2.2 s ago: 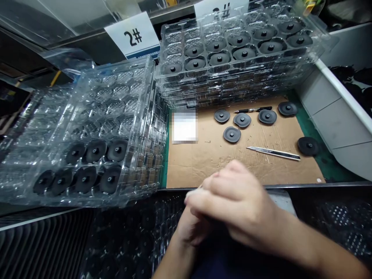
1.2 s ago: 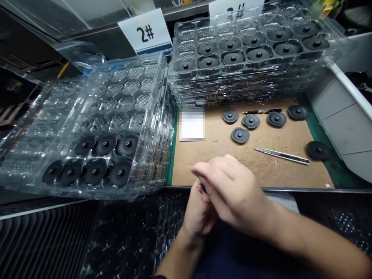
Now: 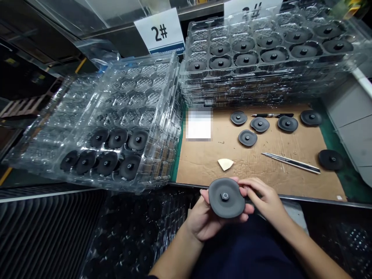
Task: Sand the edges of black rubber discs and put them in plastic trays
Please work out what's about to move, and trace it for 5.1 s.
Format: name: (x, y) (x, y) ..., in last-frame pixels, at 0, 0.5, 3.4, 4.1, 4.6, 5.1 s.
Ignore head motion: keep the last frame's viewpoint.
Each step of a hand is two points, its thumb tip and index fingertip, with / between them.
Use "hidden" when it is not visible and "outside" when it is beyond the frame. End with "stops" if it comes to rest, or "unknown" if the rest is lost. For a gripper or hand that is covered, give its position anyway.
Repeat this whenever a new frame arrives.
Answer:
black rubber disc: (226, 198) (232, 198) (82, 136) stops
black rubber disc: hidden hidden hidden hidden (299, 185) (208, 187)
left hand: (204, 189)/(235, 182) (239, 220)/(221, 175) unknown
right hand: (245, 187)/(237, 185) (255, 190)/(250, 178) (243, 159)/(242, 164) unknown

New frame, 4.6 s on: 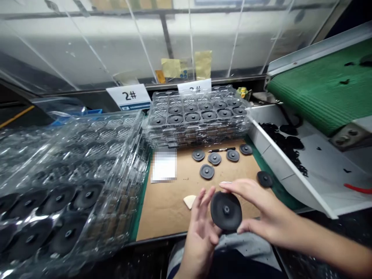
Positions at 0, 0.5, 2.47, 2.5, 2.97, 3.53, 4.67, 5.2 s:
black rubber disc: (226, 211) (167, 235) (201, 232) (202, 232) (194, 227) (178, 231) (175, 233) (184, 236)
cream triangular sanding pad: (189, 201) (189, 201) hidden hidden (219, 198) (179, 244) (191, 245) (195, 222)
left hand: (213, 235)/(204, 192) (149, 247)/(163, 218) unknown
right hand: (237, 220)/(224, 182) (194, 211)/(191, 199) (200, 222)/(187, 221) (203, 212)/(192, 210) (217, 205)/(211, 197) (188, 248)/(173, 244) (198, 239)/(185, 236) (206, 240)/(195, 223)

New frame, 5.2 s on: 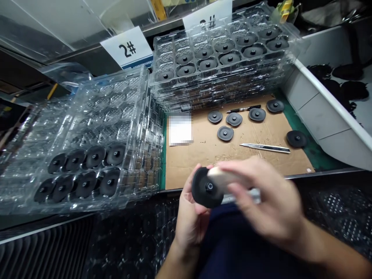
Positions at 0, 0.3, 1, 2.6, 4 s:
black rubber disc: (208, 188) hidden hidden (192, 176) (219, 186)
cream triangular sanding pad: (219, 177) hidden hidden hidden (215, 163)
right hand: (234, 193)/(221, 177) (201, 200)/(186, 188) (201, 195)/(190, 193) (192, 190)/(179, 185) (231, 193)/(225, 182)

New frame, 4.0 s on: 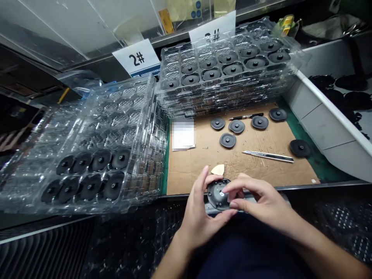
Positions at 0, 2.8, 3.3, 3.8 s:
black rubber disc: hidden outside (282, 129) (217, 207)
left hand: (231, 210)/(206, 167) (197, 174)/(200, 164) (217, 184)/(212, 165) (221, 232)/(233, 213)
right hand: (232, 201)/(226, 190) outside (295, 142)/(270, 107) (223, 215)/(209, 215)

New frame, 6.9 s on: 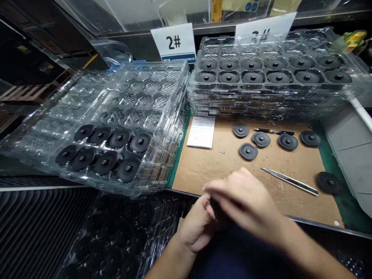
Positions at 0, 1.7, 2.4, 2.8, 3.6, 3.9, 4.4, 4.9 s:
black rubber disc: hidden (240, 217) (236, 224) (214, 202) (216, 187) (222, 201) (214, 199) (235, 210)
cream triangular sanding pad: hidden (249, 197) (243, 188) (239, 181) hidden hidden (228, 181) (230, 181)
right hand: (226, 193)/(213, 188) (254, 194)/(247, 189) (246, 223)/(226, 220) (240, 185)/(231, 179) (222, 209)/(208, 194) (235, 198)/(221, 192) (240, 184)/(232, 176) (260, 210)/(255, 201)

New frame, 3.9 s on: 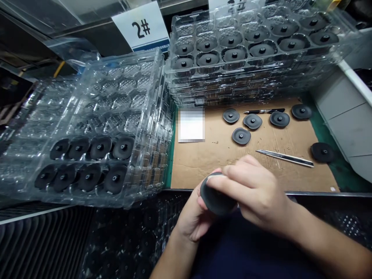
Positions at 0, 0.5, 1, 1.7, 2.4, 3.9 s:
black rubber disc: (217, 195) (209, 194) (232, 201) (254, 224) (253, 204) (256, 206)
left hand: (211, 197)/(220, 172) (190, 190)/(214, 176) (240, 223)/(216, 178) (262, 253)/(233, 177) (257, 221)/(253, 183) (258, 220)/(264, 191)
right hand: (229, 190)/(214, 187) (237, 171)/(227, 165) (258, 194)/(252, 187) (269, 236)/(267, 226) (276, 214)/(270, 209) (271, 211)/(280, 212)

